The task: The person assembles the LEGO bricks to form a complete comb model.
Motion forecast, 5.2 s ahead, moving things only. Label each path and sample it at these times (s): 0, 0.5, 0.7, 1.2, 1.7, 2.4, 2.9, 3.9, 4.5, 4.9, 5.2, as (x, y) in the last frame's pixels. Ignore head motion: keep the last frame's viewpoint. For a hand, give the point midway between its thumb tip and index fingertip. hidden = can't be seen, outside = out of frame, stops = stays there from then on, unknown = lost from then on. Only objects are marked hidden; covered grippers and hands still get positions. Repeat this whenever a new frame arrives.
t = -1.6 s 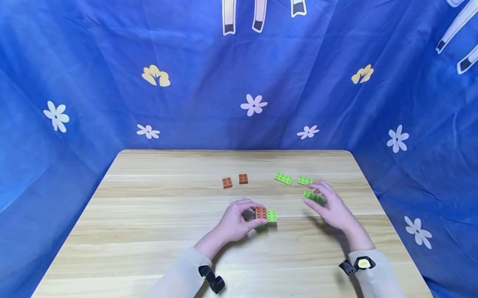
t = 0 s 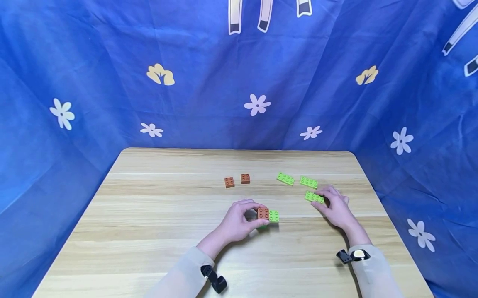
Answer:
lime green 2x4 LEGO plate: (314, 198) (317, 195) (316, 193) (307, 190) (296, 194) (281, 204) (274, 209) (269, 211) stops
right hand: (301, 198) (305, 195) (304, 193) (294, 191) (281, 195) (266, 205) (260, 210) (254, 214) stops

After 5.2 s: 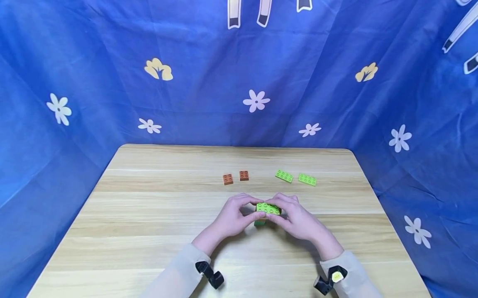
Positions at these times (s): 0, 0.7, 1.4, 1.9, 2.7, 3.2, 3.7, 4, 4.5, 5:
left hand: (252, 210) (252, 210) (252, 211) (252, 211) (252, 210) (250, 211) (233, 195) (223, 184) (218, 177) (218, 178)

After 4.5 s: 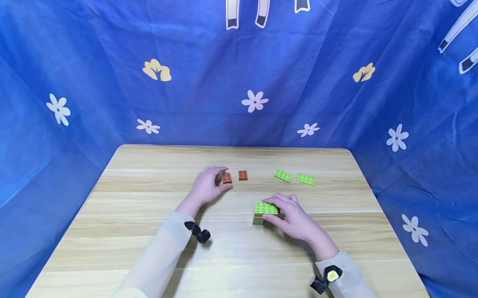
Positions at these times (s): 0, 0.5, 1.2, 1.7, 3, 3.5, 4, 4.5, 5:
small brown LEGO plate: (226, 178) (226, 178) (231, 177) (235, 182) (253, 195) (258, 201) (261, 204) stops
left hand: (217, 177) (217, 178) (221, 177) (227, 182) (245, 196) (251, 203) (253, 206) stops

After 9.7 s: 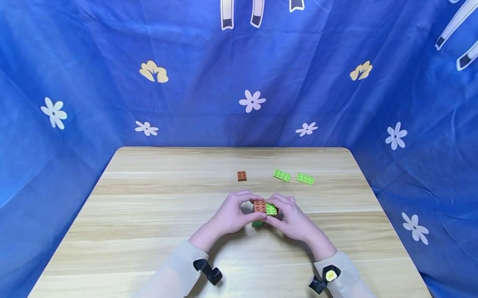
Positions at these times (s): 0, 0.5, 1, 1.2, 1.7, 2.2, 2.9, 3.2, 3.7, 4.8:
right hand: (249, 213) (249, 212) (254, 210) (258, 207) (272, 195) (283, 187) (292, 179) stops

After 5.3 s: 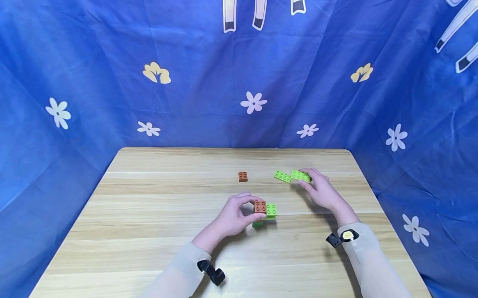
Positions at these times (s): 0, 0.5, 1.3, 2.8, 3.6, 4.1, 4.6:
lime green 2x4 LEGO plate: (300, 175) (297, 179) (285, 186) (268, 203) stops
right hand: (287, 176) (283, 178) (271, 185) (253, 204) (251, 207) stops

